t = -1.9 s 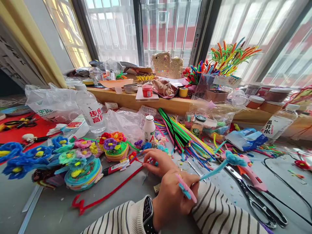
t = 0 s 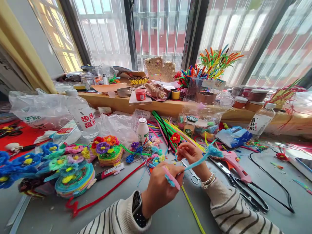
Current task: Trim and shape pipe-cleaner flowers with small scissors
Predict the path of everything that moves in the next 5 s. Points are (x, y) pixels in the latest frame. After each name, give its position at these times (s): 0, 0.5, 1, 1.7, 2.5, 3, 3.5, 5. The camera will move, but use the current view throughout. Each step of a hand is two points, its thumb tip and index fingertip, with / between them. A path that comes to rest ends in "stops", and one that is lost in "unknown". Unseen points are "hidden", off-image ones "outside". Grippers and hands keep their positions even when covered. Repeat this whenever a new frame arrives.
light blue and pink pipe-cleaner flower sprig: (196, 163) (158, 134) (161, 134) (162, 138) (176, 138) (172, 142) (171, 144) (165, 142)
small silver scissors: (192, 174) (192, 174) (192, 174) (191, 171) (187, 157) (187, 159) (184, 165) (180, 176)
red pipe-cleaner flower: (175, 138) (195, 137) hidden hidden hidden hidden hidden hidden
left hand: (180, 175)/(185, 173) (157, 148)/(158, 150) (162, 150)/(163, 151) (168, 153)/(168, 152) (180, 150)/(180, 149) (178, 154)/(178, 147) (177, 152)/(177, 153) (169, 146)/(168, 144)
right hand: (179, 149)/(179, 149) (214, 144)/(212, 147) (217, 138)/(212, 141) (201, 177)/(198, 174) (184, 161)/(182, 162) (183, 160)/(184, 168) (179, 166)/(181, 173) (185, 183)/(180, 193)

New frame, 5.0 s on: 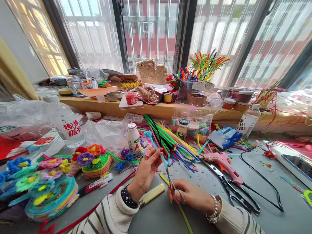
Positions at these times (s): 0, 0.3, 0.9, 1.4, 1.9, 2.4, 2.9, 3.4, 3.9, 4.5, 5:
left hand: (160, 152)/(159, 150) (160, 152)/(159, 150) (159, 152)/(158, 150) (160, 153)/(159, 150) (162, 154)/(163, 152) (162, 154)/(162, 153) (161, 154)/(161, 151) (163, 156)/(164, 154) (161, 155)/(161, 152) (161, 155)/(161, 153) (163, 156)/(163, 155)
right hand: (175, 193)/(172, 203) (175, 192)/(174, 201) (171, 186)/(177, 197) (171, 187)/(177, 197) (172, 187)/(177, 203) (171, 185)/(179, 196) (175, 188)/(177, 201) (172, 189)/(176, 202) (169, 187)/(177, 200) (174, 188)/(176, 201) (172, 187)/(175, 201)

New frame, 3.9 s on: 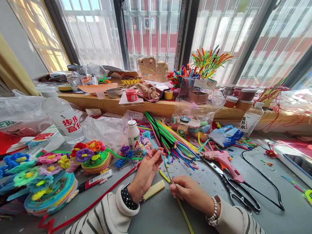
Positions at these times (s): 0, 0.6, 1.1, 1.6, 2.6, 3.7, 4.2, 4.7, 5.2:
right hand: (170, 185)/(177, 198) (174, 186)/(176, 199) (173, 185)/(175, 199) (169, 187)/(179, 196) (175, 186)/(175, 201) (175, 185)/(178, 200) (173, 190)/(177, 201) (170, 188)/(178, 198) (169, 187)/(179, 197)

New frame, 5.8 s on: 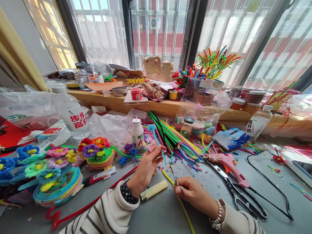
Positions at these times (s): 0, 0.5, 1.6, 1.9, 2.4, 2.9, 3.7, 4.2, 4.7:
light blue and pink pipe-cleaner flower sprig: (157, 141) (163, 145) (160, 142) (163, 143) (164, 142) (160, 143) (165, 147) (162, 145) (167, 149)
left hand: (161, 148)/(161, 148) (166, 153)/(168, 155) (164, 151)/(166, 151) (165, 153)/(168, 154) (166, 153)/(169, 154) (162, 150)/(165, 150) (167, 155)/(171, 157) (163, 151)/(166, 153) (169, 156)/(173, 159)
right hand: (175, 188)/(181, 199) (176, 193)/(178, 202) (177, 192)/(178, 205) (180, 196)/(176, 208) (175, 190)/(180, 203) (171, 192)/(182, 202) (178, 196)/(177, 205) (172, 191)/(184, 201) (178, 195)/(178, 205)

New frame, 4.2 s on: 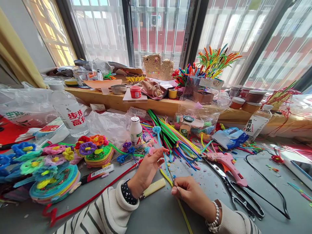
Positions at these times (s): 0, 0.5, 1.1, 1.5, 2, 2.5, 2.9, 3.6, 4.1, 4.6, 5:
light blue and pink pipe-cleaner flower sprig: (160, 143) (166, 147) (166, 146) (161, 147) (165, 150) (163, 148) (164, 149) (165, 147) (173, 145) (178, 146) (181, 148)
small silver scissors: (173, 182) (173, 183) (173, 181) (173, 183) (173, 184) (173, 182) (173, 182) (172, 180) (177, 176) (178, 175) (181, 178)
left hand: (162, 150)/(165, 151) (168, 154)/(172, 157) (166, 154)/(170, 150) (160, 148)/(163, 149) (165, 153)/(169, 155) (163, 150)/(166, 152) (164, 151)/(167, 153) (164, 152)/(168, 154) (174, 158)/(171, 162) (179, 167)/(173, 170) (180, 172)/(173, 175)
right hand: (170, 189)/(182, 199) (176, 193)/(176, 203) (168, 187)/(182, 197) (167, 189)/(181, 197) (176, 194)/(171, 204) (169, 186)/(178, 201) (175, 189)/(175, 202) (171, 188)/(178, 201) (170, 179)/(182, 188) (179, 181)/(175, 191) (183, 185)/(168, 187)

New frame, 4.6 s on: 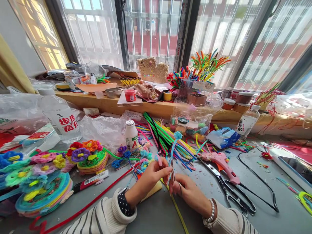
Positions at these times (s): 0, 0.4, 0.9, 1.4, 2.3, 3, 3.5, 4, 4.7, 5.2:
light blue and pink pipe-cleaner flower sprig: (173, 148) (175, 150) (170, 148) (171, 146) (175, 150) (174, 150) (176, 148) (177, 154) (171, 150) (173, 153)
left hand: (174, 169)/(168, 172) (175, 174)/(168, 178) (173, 171)/(167, 174) (171, 170)/(166, 174) (171, 170)/(165, 173) (172, 176)/(166, 177) (175, 174)/(170, 178) (173, 169)/(168, 177) (172, 168)/(165, 175) (169, 169)/(164, 174)
right hand: (174, 183)/(171, 193) (178, 186)/(164, 190) (171, 182)/(173, 194) (178, 183)/(167, 191) (177, 180)/(173, 193) (177, 182)/(176, 192) (174, 182)/(176, 190) (178, 190)/(172, 192) (172, 186)/(182, 192) (180, 185)/(170, 192)

